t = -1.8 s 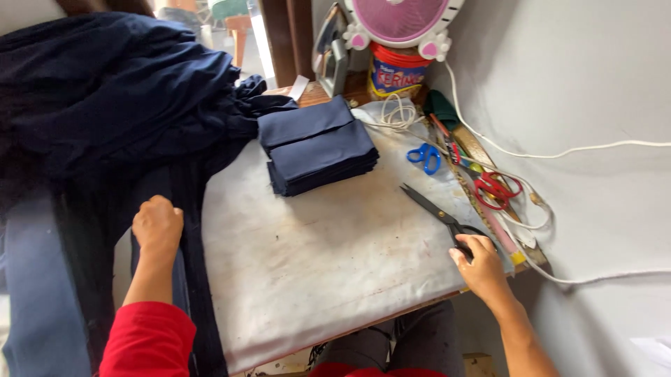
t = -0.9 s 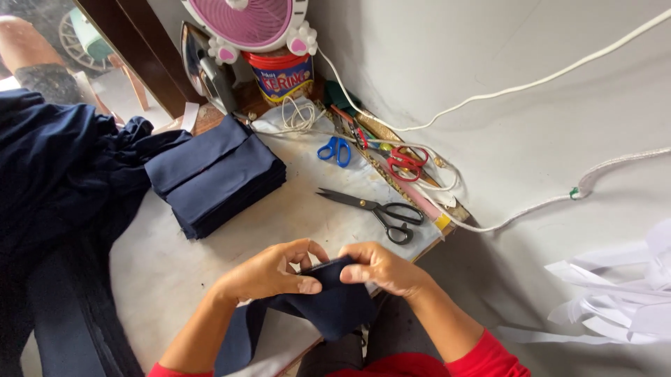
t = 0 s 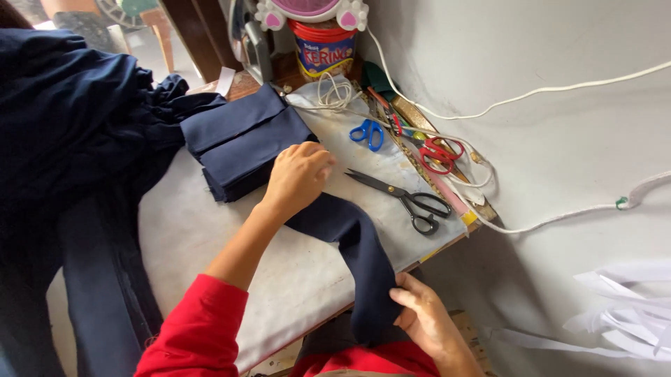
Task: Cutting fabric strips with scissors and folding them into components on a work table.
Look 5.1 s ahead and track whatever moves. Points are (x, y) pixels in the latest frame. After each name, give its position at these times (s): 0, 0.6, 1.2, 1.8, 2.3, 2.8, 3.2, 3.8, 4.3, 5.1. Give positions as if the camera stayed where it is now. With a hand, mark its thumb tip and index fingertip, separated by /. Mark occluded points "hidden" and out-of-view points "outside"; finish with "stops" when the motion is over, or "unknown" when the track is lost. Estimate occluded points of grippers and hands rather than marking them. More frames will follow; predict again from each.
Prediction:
black tailor's scissors: (399, 194) (399, 194) (399, 194) (399, 194) (399, 194) (399, 194) (399, 194) (399, 194) (404, 205) (376, 313)
wide navy fabric strip: (359, 239) (333, 222) (317, 217) (317, 217) (317, 217) (317, 217) (317, 217) (326, 192) (325, 192) (301, 199)
stack of folded navy fabric pieces: (247, 141) (250, 142) (250, 140) (249, 140) (230, 102) (237, 116) (229, 115) stops
left hand: (325, 169)/(333, 163) (244, 164)/(253, 178) (221, 157)/(205, 190) (236, 152)/(225, 167) (191, 102)/(170, 106) (194, 111)/(169, 121) (196, 154)/(188, 153) (288, 147)/(279, 139) (342, 230)/(329, 227) (330, 246)/(334, 233)
right hand: (390, 291)/(393, 290) (386, 251)/(382, 243) (312, 120)/(313, 126) (289, 126)/(298, 140) (272, 55)/(279, 70) (267, 79)/(290, 74) (318, 122)/(319, 124) (410, 225)/(403, 215) (411, 244)/(422, 226) (389, 348)/(386, 350)

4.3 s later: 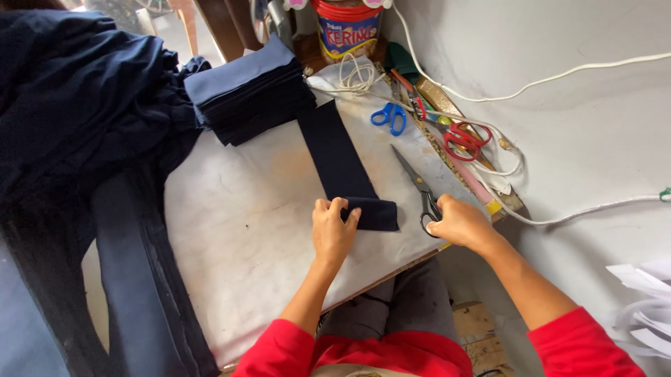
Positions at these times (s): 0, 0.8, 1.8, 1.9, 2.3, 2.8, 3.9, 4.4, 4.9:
black tailor's scissors: (423, 187) (388, 293) (393, 294) (393, 293) (395, 293) (394, 291) (392, 282) stops
wide navy fabric strip: (342, 173) (317, 178) (342, 189) stops
left hand: (358, 212)/(345, 210) (345, 228)/(350, 215) (366, 257)/(363, 232) (366, 257)/(363, 232) (367, 257)/(363, 233) (367, 256)/(363, 232) (369, 260)/(357, 224) stops
right hand: (428, 230)/(441, 212) (401, 330)/(398, 332) (407, 333)/(398, 338) (406, 331)/(399, 338) (406, 332)/(398, 337) (405, 330)/(396, 334) (399, 319)/(395, 328) (405, 312)/(397, 329) (403, 312)/(395, 325)

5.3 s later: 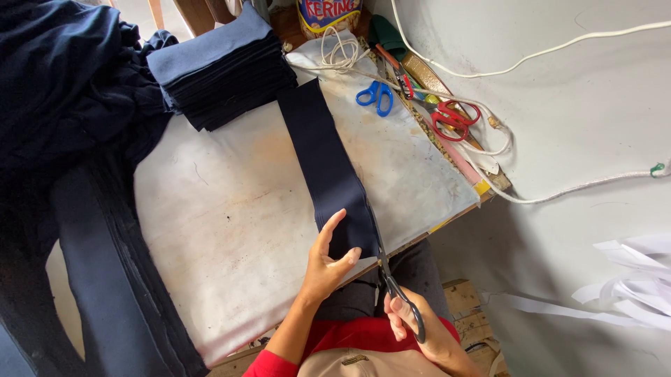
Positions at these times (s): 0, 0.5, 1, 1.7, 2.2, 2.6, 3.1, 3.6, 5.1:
black tailor's scissors: (386, 271) (387, 276) (384, 275) (385, 275) (377, 272) (376, 271) (375, 268) (375, 266) (370, 235)
wide navy fabric strip: (328, 172) (329, 172) (332, 179) (331, 179) (327, 189) (327, 188) (329, 197) (329, 194) (330, 171)
left hand: (356, 250)/(345, 213) (355, 247)/(345, 212) (355, 261)/(348, 223) (355, 252)/(351, 223) (345, 255)/(334, 218) (345, 255)/(335, 218) (347, 268)/(335, 227) (344, 264)/(337, 230) (340, 212)/(329, 168)
right hand: (392, 297)/(386, 313) (381, 302)/(395, 323) (387, 290)/(380, 310) (380, 292)/(384, 315) (376, 289)/(372, 306) (372, 290)/(376, 313) (377, 284)/(368, 301) (371, 285)/(376, 307) (369, 260)/(363, 271)

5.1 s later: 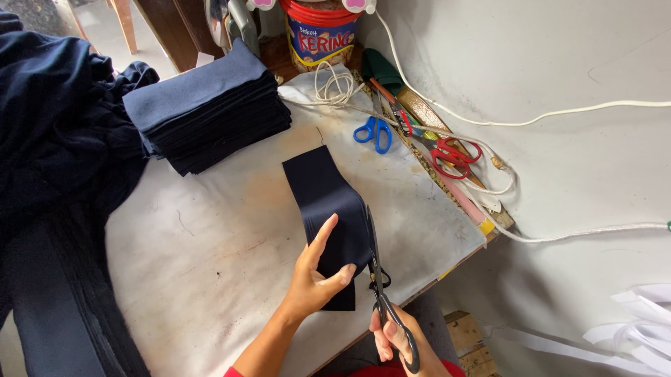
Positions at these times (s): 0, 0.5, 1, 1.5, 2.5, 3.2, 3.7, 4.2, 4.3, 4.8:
wide navy fabric strip: (335, 222) (335, 225) (338, 228) (340, 229) (339, 244) (346, 248) (347, 251) (347, 256) stops
right hand: (380, 318)/(371, 327) (372, 315)/(375, 337) (381, 309)/(369, 320) (377, 308)/(379, 327) (369, 313)/(382, 331) (381, 304)/(372, 320) (370, 309)/(372, 327) (380, 304)/(368, 316) (381, 304)/(369, 317) (375, 304)/(379, 324)

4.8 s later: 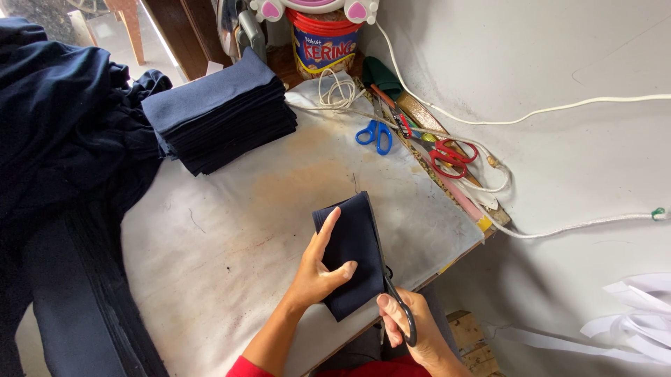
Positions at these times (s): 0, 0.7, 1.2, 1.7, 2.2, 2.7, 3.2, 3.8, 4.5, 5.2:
black tailor's scissors: (386, 278) (387, 283) (384, 285) (385, 279) (381, 278) (383, 277) (383, 278) (391, 277) (388, 270) (386, 258)
wide navy fabric strip: (353, 250) (354, 256) (354, 264) (353, 252) (353, 260) (350, 252) (351, 251) stops
left hand: (348, 265)/(338, 211) (348, 258)/(335, 208) (345, 244)/(332, 209) (349, 260)/(332, 207) (348, 247)/(332, 211) (346, 260)/(333, 207) (347, 259)/(333, 208) (350, 268)/(344, 215) stops
right hand: (379, 295)/(383, 315) (383, 299)/(380, 314) (376, 307)/(389, 326) (382, 296)/(374, 313) (374, 299)/(378, 319) (381, 297)/(373, 312) (376, 295)/(378, 313) (387, 295)/(387, 313) (381, 289)/(384, 305) (378, 275)/(389, 297)

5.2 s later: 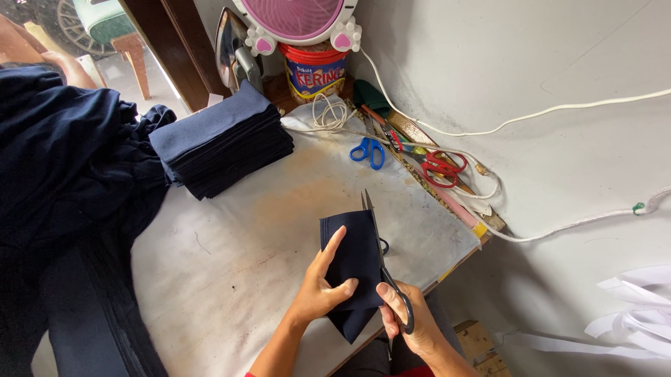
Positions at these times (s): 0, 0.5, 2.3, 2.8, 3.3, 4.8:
black tailor's scissors: (383, 267) (408, 197) (405, 185) stops
wide navy fabric strip: (354, 266) (322, 252) (315, 253) (317, 252) (317, 253) (336, 226)
left hand: (351, 282)/(344, 231) (302, 245)/(274, 205) (288, 239)/(284, 206) (289, 238)/(288, 206) (290, 239)/(288, 207) (316, 233)/(334, 222)
right hand: (377, 285)/(390, 306) (414, 233)/(426, 229) unknown

